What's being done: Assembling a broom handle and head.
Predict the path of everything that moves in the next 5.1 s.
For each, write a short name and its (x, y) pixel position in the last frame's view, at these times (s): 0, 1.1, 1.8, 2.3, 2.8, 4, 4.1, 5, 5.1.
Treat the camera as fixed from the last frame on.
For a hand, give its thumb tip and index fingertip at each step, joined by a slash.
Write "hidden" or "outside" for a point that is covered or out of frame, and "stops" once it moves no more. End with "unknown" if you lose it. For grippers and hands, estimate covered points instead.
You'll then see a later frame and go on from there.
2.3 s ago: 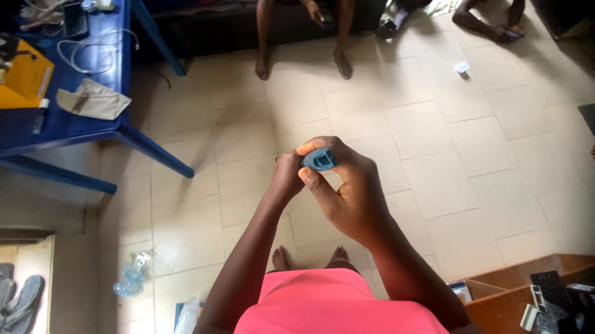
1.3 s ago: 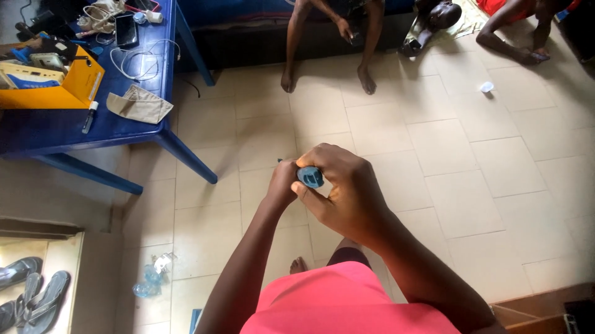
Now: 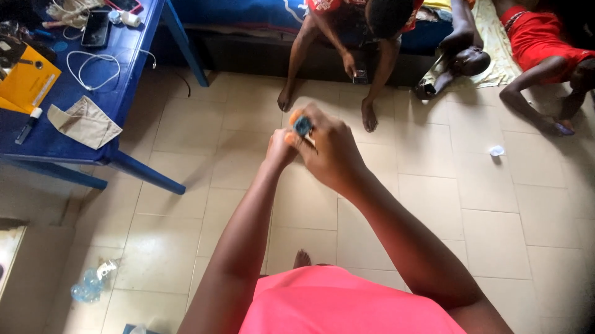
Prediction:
broom with metal pole and teal grip: (302, 126) (297, 135) (266, 191) (252, 224) (267, 242) (261, 224) (266, 215) (285, 174) (283, 174)
left hand: (303, 140)/(302, 142) (298, 149)/(295, 151) (268, 209)/(270, 204) (252, 229)/(258, 221) (283, 234)/(289, 234) (271, 222)/(273, 221) (280, 214)/(280, 208) (264, 195)/(270, 197) (261, 197)/(268, 198)
right hand: (287, 138)/(297, 123) (269, 150)/(279, 138) (253, 161)/(268, 153) (242, 220)/(259, 219) (210, 254)/(228, 259) (224, 237)/(245, 222) (222, 232)/(239, 224) (310, 137)/(323, 126) (308, 137)/(320, 126)

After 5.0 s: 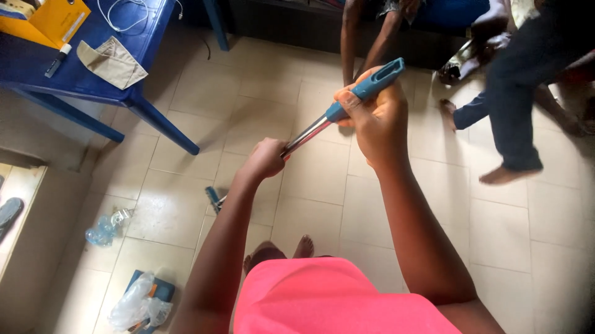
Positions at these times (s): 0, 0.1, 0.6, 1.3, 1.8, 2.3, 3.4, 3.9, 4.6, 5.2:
broom with metal pole and teal grip: (307, 134) (306, 133) (302, 105) (251, 62) (253, 48) (288, 22) outside (261, 15) (232, 14) (226, 38)
left hand: (280, 157)/(285, 160) (276, 158)/(283, 160) (300, 127)/(299, 123) (254, 96)/(261, 95) (259, 86)/(262, 85) (301, 49)/(303, 50) (295, 34)/(296, 35) (264, 56)/(264, 54) (247, 57)/(244, 59) (234, 77)/(234, 71)
right hand: (344, 91)/(358, 81) (343, 90)/(356, 80) (300, 73)/(314, 51) (231, 3)/outside outside (257, 7)/outside outside outside outside outside

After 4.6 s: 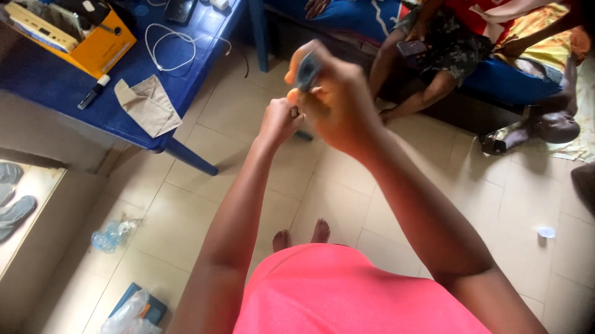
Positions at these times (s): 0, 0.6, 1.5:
broom with metal pole and teal grip: (301, 91) (289, 120) (310, 113)
left hand: (302, 116)/(298, 117) (285, 140)/(286, 134) (318, 141)/(319, 141)
right hand: (293, 86)/(299, 72) (287, 74)/(301, 61) (294, 113)/(303, 99)

